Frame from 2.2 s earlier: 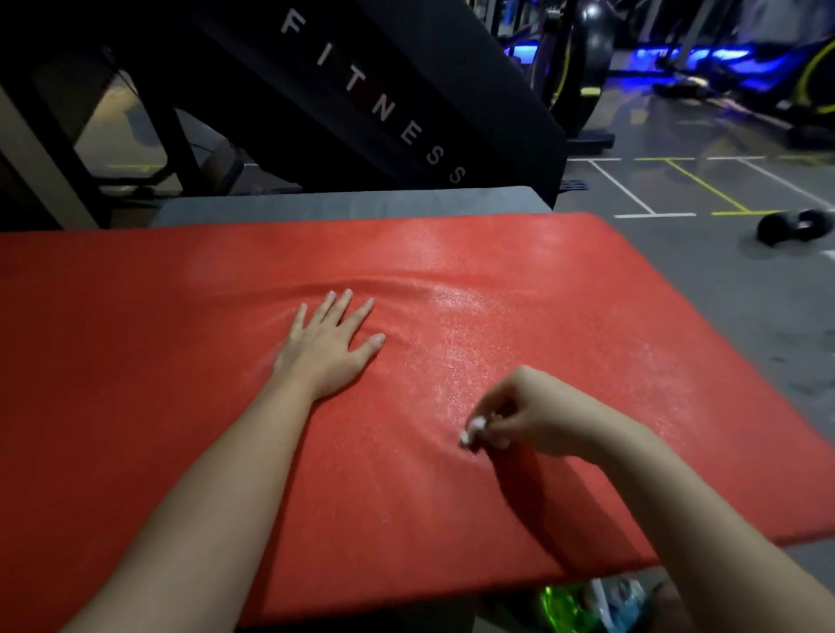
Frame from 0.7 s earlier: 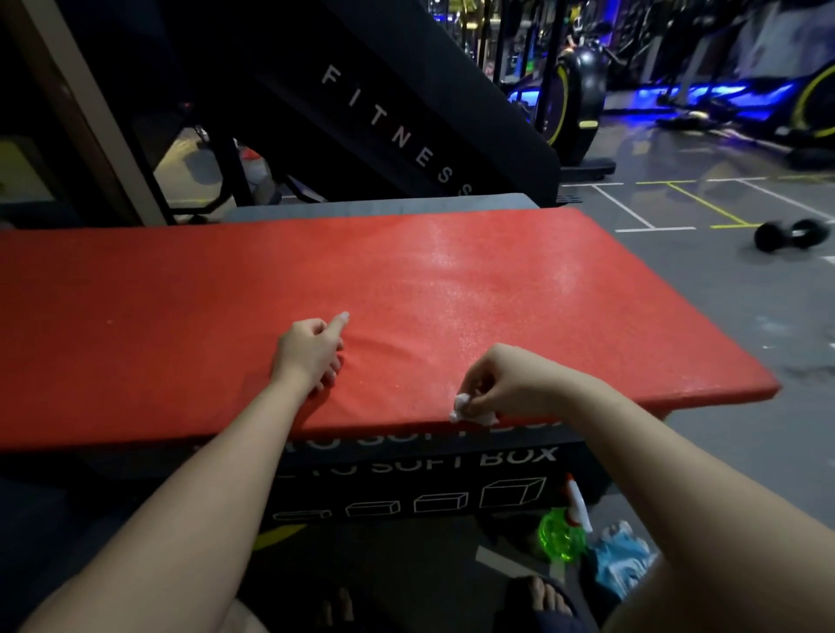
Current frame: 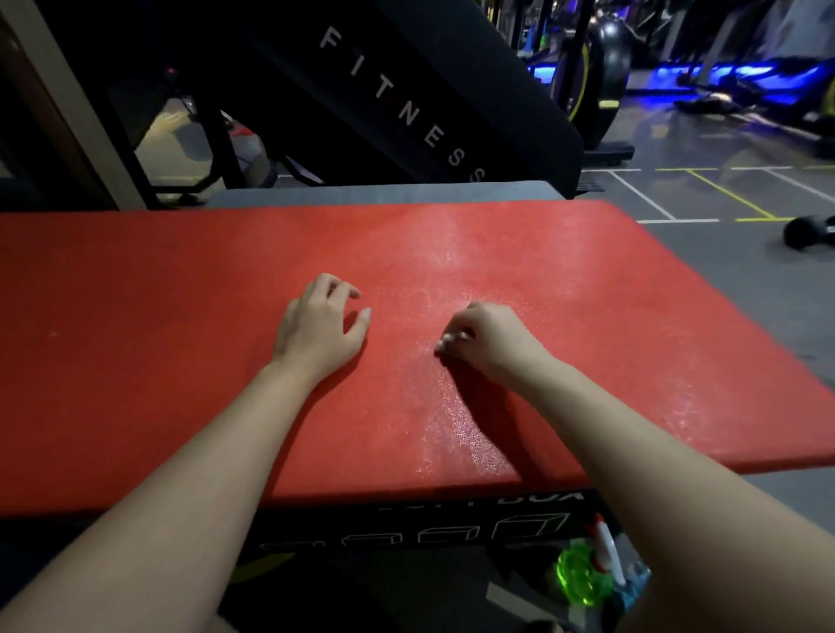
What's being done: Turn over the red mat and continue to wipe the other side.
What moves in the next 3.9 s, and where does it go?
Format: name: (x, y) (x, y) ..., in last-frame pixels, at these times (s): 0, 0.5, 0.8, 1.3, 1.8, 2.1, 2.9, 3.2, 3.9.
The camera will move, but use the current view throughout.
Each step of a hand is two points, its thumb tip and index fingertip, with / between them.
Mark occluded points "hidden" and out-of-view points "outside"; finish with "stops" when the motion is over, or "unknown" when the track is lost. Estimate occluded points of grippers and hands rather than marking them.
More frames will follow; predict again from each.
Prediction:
small crumpled white wipe: (446, 343) (445, 335) (446, 333) (440, 294) (432, 253) (432, 242) (422, 197) (415, 207) (405, 251)
left hand: (366, 310)/(353, 301) (374, 314)/(361, 284) (373, 313)/(361, 282) stops
right hand: (442, 346)/(444, 343) (442, 337)/(443, 334) (450, 334)/(442, 335) (441, 293)/(445, 293) (431, 253)/(433, 254) (429, 242)/(433, 243) (427, 199)/(425, 202) (412, 208)/(422, 215) (404, 249)/(409, 250)

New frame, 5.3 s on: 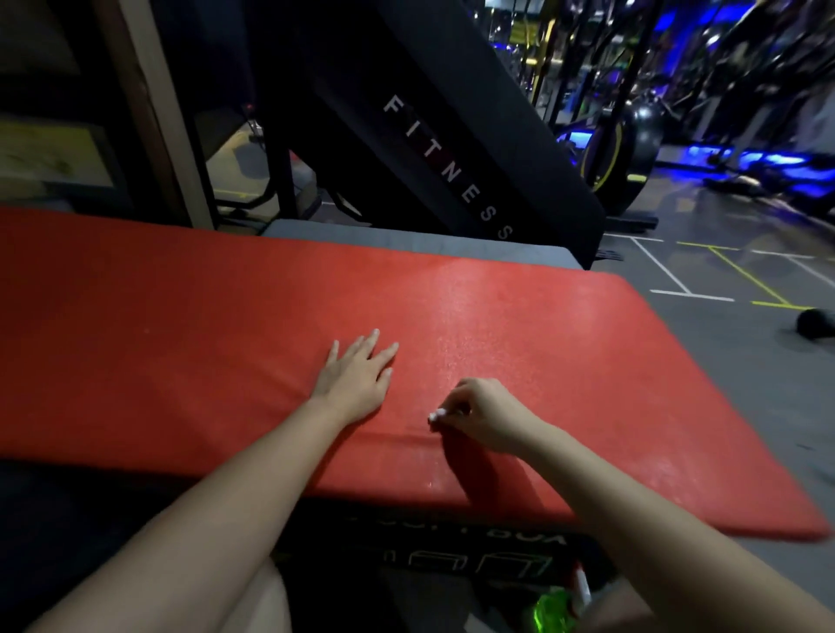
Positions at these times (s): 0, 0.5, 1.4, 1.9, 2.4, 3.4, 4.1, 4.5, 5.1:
red exercise mat: (333, 355) (333, 355) (335, 334) (349, 328) (377, 341) (398, 355) stops
small crumpled white wipe: (438, 418) (430, 455) (473, 450) (528, 418) (634, 468) (565, 437) (546, 380) (537, 359) (537, 348)
left hand: (389, 369)/(395, 342) (364, 441)/(360, 397) (283, 462)/(341, 405) (345, 444)/(392, 398) (486, 470)/(526, 430) (441, 425)/(437, 394) (460, 380)/(458, 353) (455, 332)/(439, 332) (447, 324)/(441, 303)
right hand: (433, 416)/(439, 417) (430, 453)/(437, 456) (484, 459)/(467, 430) (554, 450)/(528, 416) (675, 518)/(625, 464) (576, 438)/(565, 437) (544, 379)/(547, 379) (541, 362)/(536, 358) (533, 347)/(536, 347)

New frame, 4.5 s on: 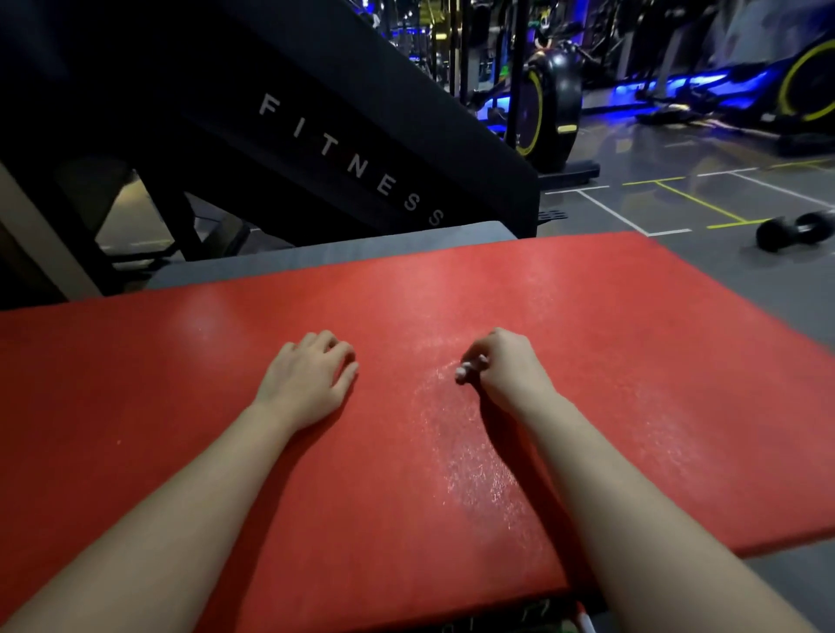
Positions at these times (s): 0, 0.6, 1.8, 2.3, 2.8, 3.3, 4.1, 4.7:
small crumpled white wipe: (465, 373) (464, 359) (434, 283) (430, 264) (417, 272) (408, 277) (423, 324) (432, 376)
left hand: (355, 366)/(345, 366) (350, 355)/(346, 327) (348, 351)/(346, 323) (348, 349)/(346, 320) (346, 349)/(345, 319) (345, 347)/(344, 318) (346, 353)/(344, 324) (343, 362)/(333, 361)
right hand: (471, 376)/(464, 373) (459, 358)/(463, 357) (429, 282)/(441, 283) (425, 266)/(434, 265) (411, 275)/(419, 274) (405, 278)/(411, 277) (415, 325)/(423, 321) (429, 378)/(433, 376)

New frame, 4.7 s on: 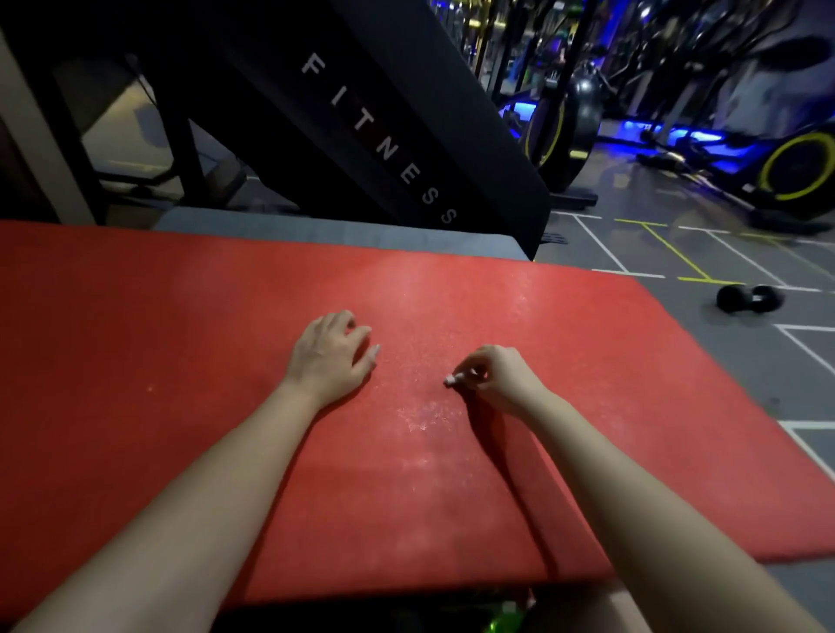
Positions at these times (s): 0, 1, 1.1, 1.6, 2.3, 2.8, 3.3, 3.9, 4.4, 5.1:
small crumpled white wipe: (454, 380) (488, 506) (494, 561) (482, 598) (464, 494) (462, 504) (452, 467) (433, 365) (435, 347) (424, 297)
left hand: (374, 350)/(358, 346) (327, 497)/(313, 434) (329, 492)/(314, 432) (325, 486)/(313, 433) (324, 491)/(313, 433) (334, 476)/(318, 438) (327, 395)/(312, 388) (348, 340)/(344, 310) stops
right hand: (452, 381)/(454, 379) (492, 505)/(488, 502) (500, 565)/(496, 558) (495, 595)/(485, 585) (465, 494)/(466, 490) (464, 499)/(464, 495) (457, 466)/(457, 461) (432, 363)/(434, 367) (432, 351)/(440, 352) (420, 297)/(429, 298)

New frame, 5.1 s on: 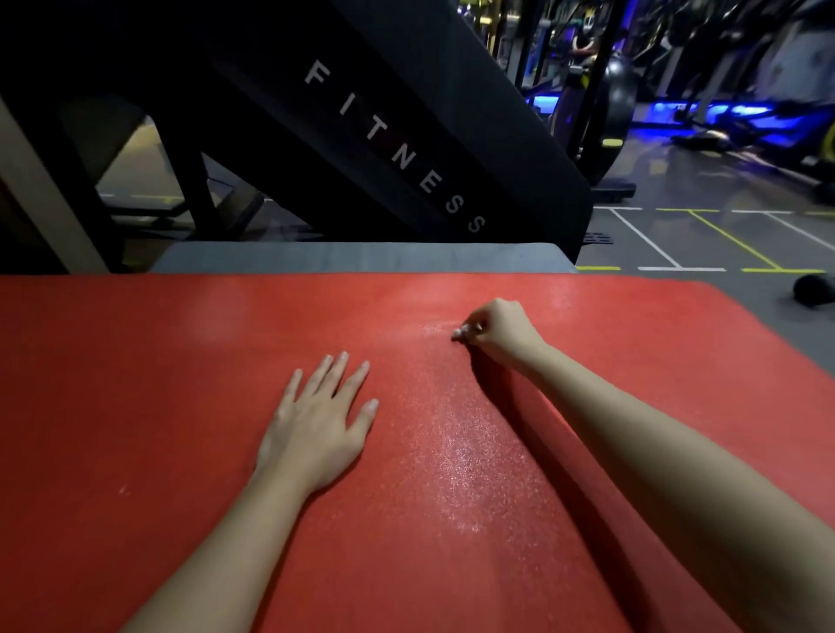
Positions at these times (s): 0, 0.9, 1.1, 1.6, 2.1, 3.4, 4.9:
small crumpled white wipe: (461, 334) (450, 270) (438, 279) (431, 315) (442, 341) (450, 430) outside
left hand: (372, 401)/(366, 357) (370, 397)/(365, 352) (371, 398)/(365, 353) (370, 396)/(367, 352) (369, 397)/(364, 354) (370, 402)/(358, 369) outside/(287, 586)
right hand: (455, 335)/(466, 335) (445, 269)/(454, 273) (433, 281)/(444, 280) (434, 319)/(432, 317) (441, 346)/(444, 343) (456, 431)/(454, 427) outside

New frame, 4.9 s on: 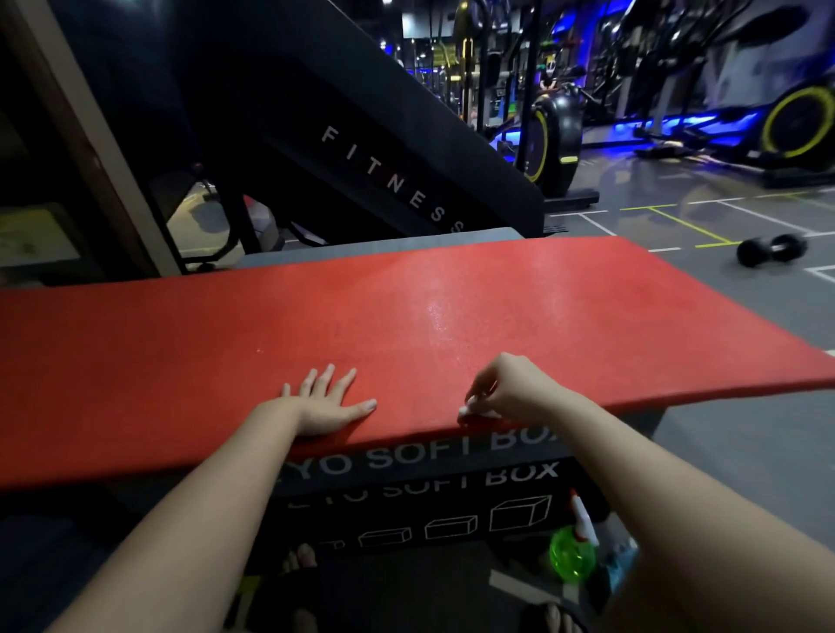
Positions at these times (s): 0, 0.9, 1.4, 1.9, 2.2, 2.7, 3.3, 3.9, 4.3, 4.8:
small crumpled white wipe: (468, 410) (441, 348) (430, 336) (426, 328) (428, 312) (416, 275) (409, 259) (406, 266) (403, 277) (410, 301)
left hand: (374, 403)/(353, 371) (357, 360)/(351, 358) (351, 332)/(344, 318) (370, 311)/(362, 308) (374, 299)/(367, 286) stops
right hand: (464, 411)/(470, 405) (445, 349)/(444, 351) (439, 336)/(436, 337) (428, 325)/(428, 325) (430, 314)/(432, 313) (415, 274)/(422, 276) (406, 258)/(416, 258) (406, 265)/(411, 265) (405, 275)/(409, 277) (411, 300)/(415, 301)

